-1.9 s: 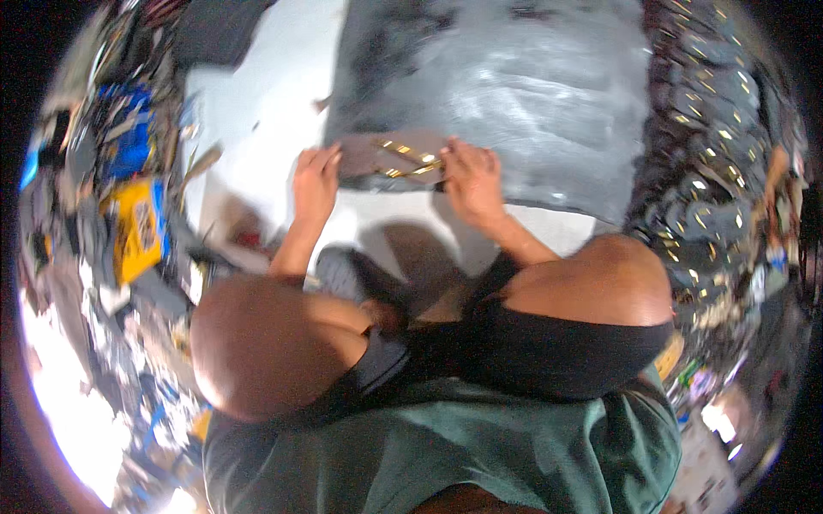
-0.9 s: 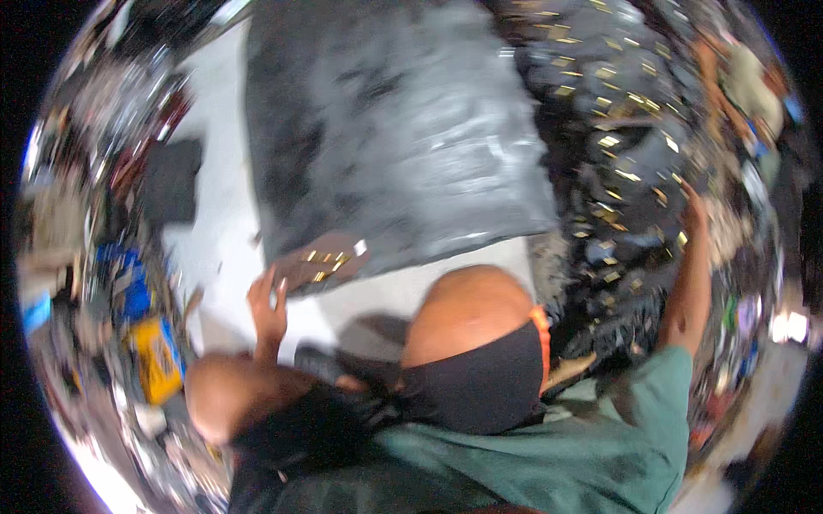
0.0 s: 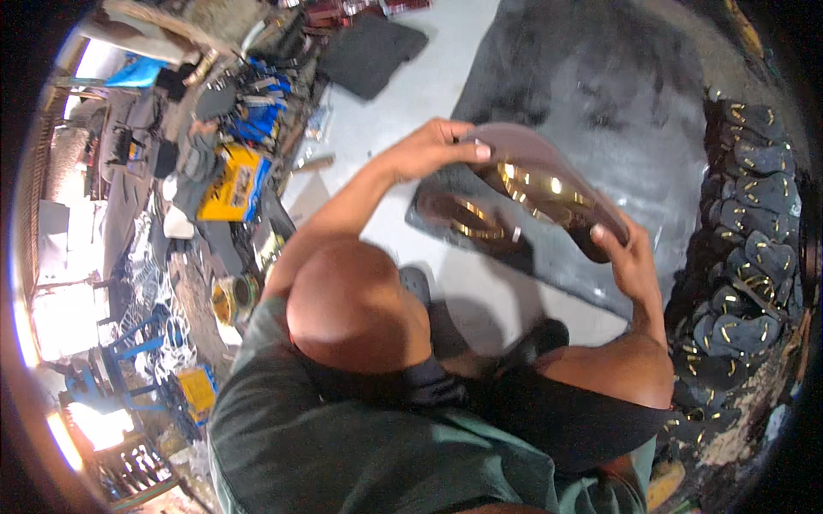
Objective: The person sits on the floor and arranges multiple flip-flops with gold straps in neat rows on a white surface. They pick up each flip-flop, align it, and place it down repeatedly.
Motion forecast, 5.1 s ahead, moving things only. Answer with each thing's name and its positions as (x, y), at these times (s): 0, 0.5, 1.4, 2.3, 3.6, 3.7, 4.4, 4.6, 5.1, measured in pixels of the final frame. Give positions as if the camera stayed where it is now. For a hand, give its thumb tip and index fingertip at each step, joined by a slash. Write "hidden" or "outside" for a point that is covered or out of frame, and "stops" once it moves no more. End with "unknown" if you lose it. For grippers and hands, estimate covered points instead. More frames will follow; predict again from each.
brown flip-flop with gold straps: (545, 184) (502, 170) (490, 185) stops
left hand: (491, 155)/(500, 143) (466, 149)/(466, 150) (441, 171)/(438, 164) (437, 163)/(436, 150) (468, 130)/(464, 125) (469, 131)/(462, 124) (461, 137)/(459, 123) (455, 144)/(457, 128) (425, 155)/(423, 139)
right hand: (595, 230)/(597, 204) (562, 183)/(564, 175) (533, 211)/(547, 194) (735, 380)/(744, 401) (548, 163)/(552, 157) (546, 162)/(552, 155) (537, 172)/(549, 158) (531, 170)/(551, 151) (765, 350)/(774, 370)

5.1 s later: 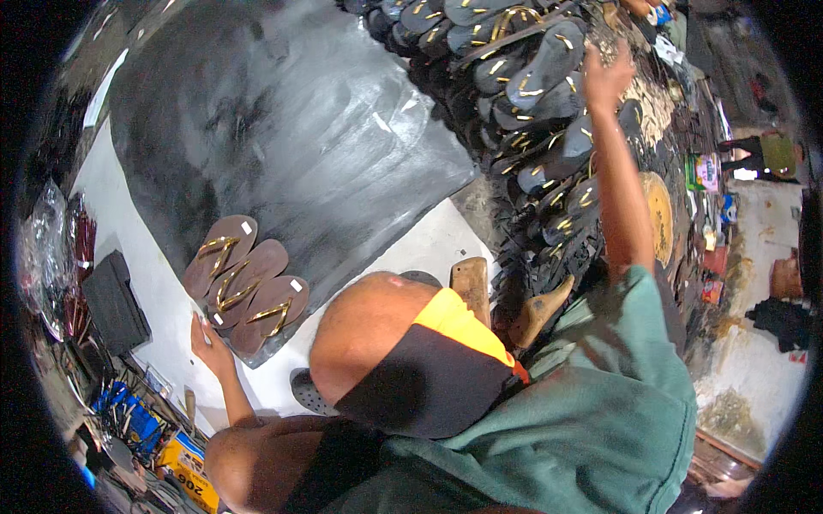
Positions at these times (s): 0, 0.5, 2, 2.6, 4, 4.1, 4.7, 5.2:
brown flip-flop with gold straps: hidden hidden hidden hidden (338, 217) (299, 216) (184, 206) (184, 195)
left hand: (205, 320)/(194, 311) (205, 272)/(195, 262) (178, 250)/(175, 245) (184, 257)/(176, 251) (316, 256)/(349, 236) (286, 258)/(307, 224) (161, 230)/(164, 226) (164, 213)/(156, 213)
right hand: (586, 45)/(618, 43) (656, 110)/(643, 112) (233, 184)/(233, 167) (242, 193)/(236, 167) (378, 176)/(383, 84) (346, 164)/(336, 73) (228, 148)/(231, 126) (217, 159)/(221, 146)

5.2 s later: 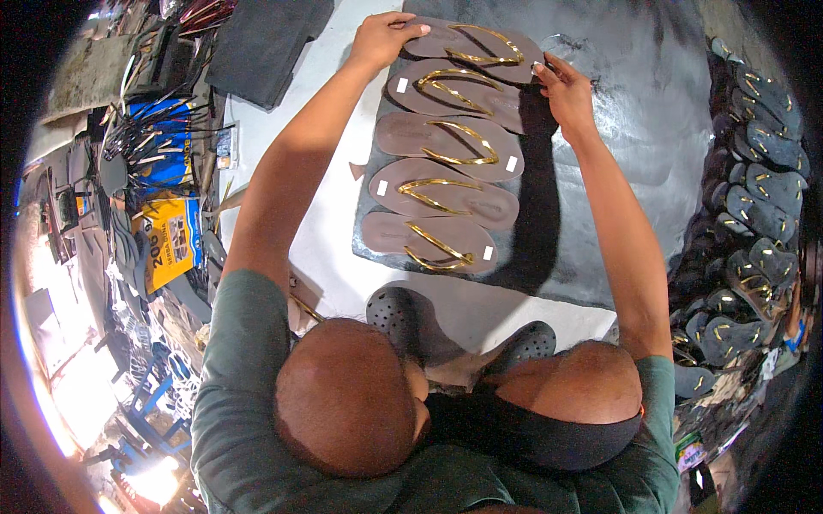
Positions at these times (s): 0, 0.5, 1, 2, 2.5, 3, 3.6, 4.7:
brown flip-flop with gold straps: hidden hidden hidden (751, 379) (582, 322) (597, 109) (484, 3) (500, 13)
left hand: (427, 32)/(410, 18) (424, 49)/(417, 27) (380, 73)/(376, 49) (409, 124)/(401, 93) (541, 295)/(550, 251) (537, 86)/(530, 65) outside (444, 3)/outside
right hand: (535, 67)/(542, 58) (531, 86)/(541, 67) (692, 236)/(703, 230) (741, 373)/(736, 376) (615, 359)/(628, 325) (684, 165)/(676, 131) (541, 21)/(560, 15) (546, 44)/(555, 24)

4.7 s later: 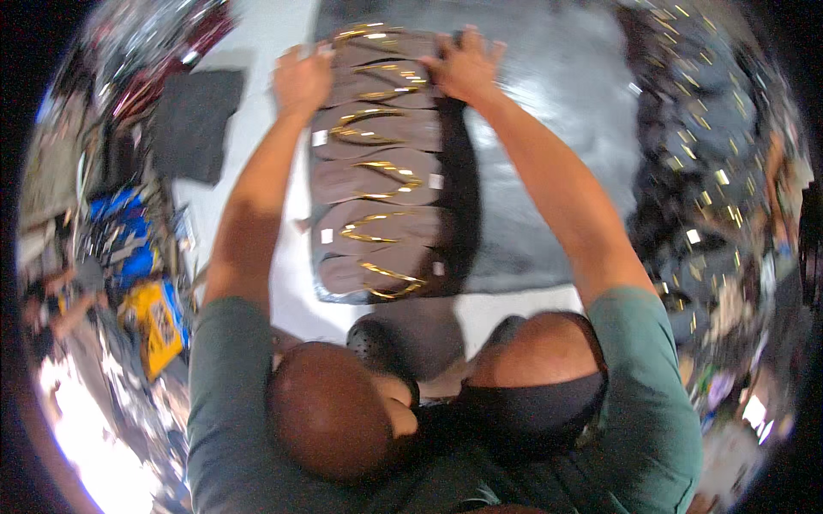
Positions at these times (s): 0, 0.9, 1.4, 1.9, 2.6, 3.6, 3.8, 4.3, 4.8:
brown flip-flop with gold straps: hidden (667, 311) (637, 354) (532, 312) (464, 155) (374, 16) (361, 17) stops
left hand: (329, 55)/(320, 47) (341, 155)/(328, 128) (544, 260)/(554, 255) (468, 266)/(451, 227) (384, 119)/(372, 93) (320, 35)/(313, 26) (310, 37)/(301, 27) (320, 43)/(315, 31) (333, 34)/(320, 31)
right hand: (430, 60)/(433, 37) (686, 288)/(712, 314) (665, 325)/(724, 277) (612, 246)/(593, 213) (562, 151)/(557, 125) (442, 13)/(444, 7) (429, 14)/(433, 5) (433, 15)/(436, 10) (424, 24)/(441, 16)

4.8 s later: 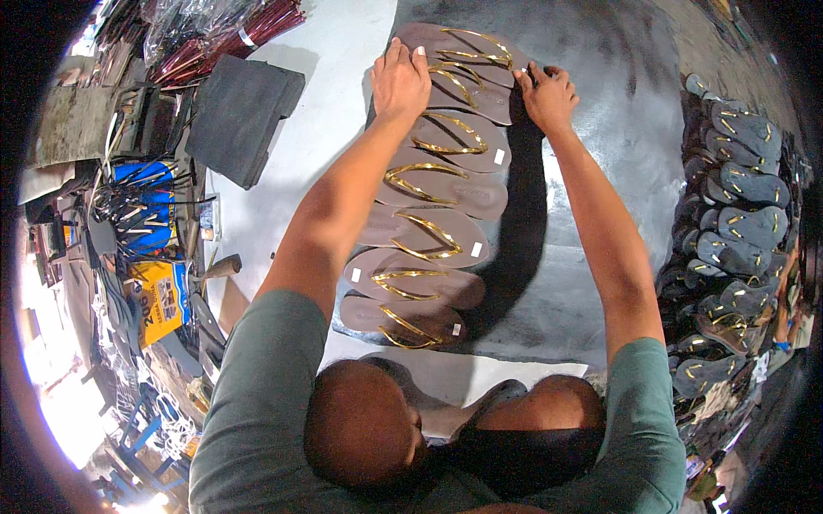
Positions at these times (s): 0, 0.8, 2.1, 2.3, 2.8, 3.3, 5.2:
brown flip-flop with gold straps: (460, 54) (470, 49) (483, 71) stops
brown flip-flop with gold straps: hidden hidden hidden (753, 397) (568, 383) (558, 365) (512, 326)
left hand: (423, 54)/(410, 44) (434, 51)/(427, 34) (403, 301)/(401, 264) (411, 306)/(408, 269) (545, 396)/(549, 352) (524, 373)/(522, 344) (472, 320)/(463, 306)
right hand: (518, 73)/(535, 67) (493, 91)/(511, 71) (728, 359)/(722, 364) (745, 382)/(747, 396) (589, 422)/(593, 397) (613, 390)/(608, 364) (552, 334)/(564, 322)

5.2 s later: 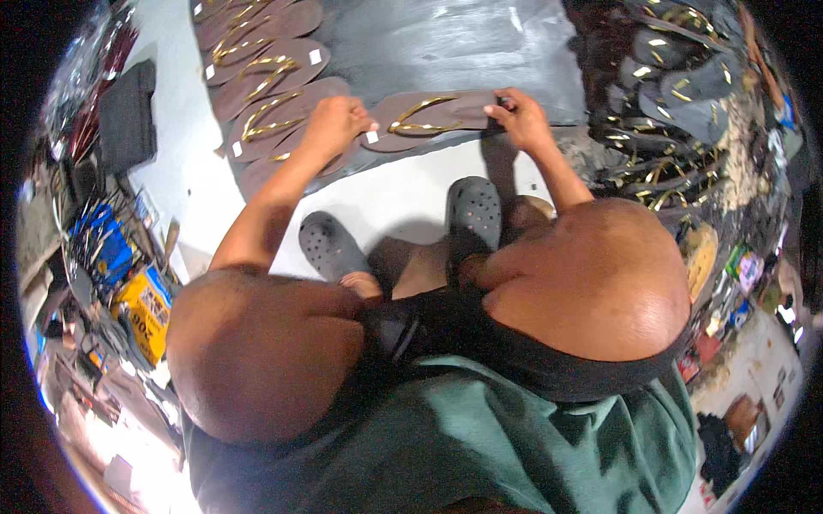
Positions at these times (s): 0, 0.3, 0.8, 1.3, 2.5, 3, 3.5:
brown flip-flop with gold straps: (433, 118) (413, 127) stops
left hand: (375, 126)/(360, 119) (351, 133)/(331, 133) (357, 121)/(350, 114) (368, 105)/(368, 96) (361, 89)/(353, 62) (362, 84)/(357, 64) (362, 82)/(355, 65)
right hand: (488, 109)/(496, 94) (463, 119)/(483, 102) (696, 192)/(704, 211) (706, 214)/(709, 210) (501, 57)/(500, 36) (470, 73)/(476, 57) (471, 78)/(479, 57)

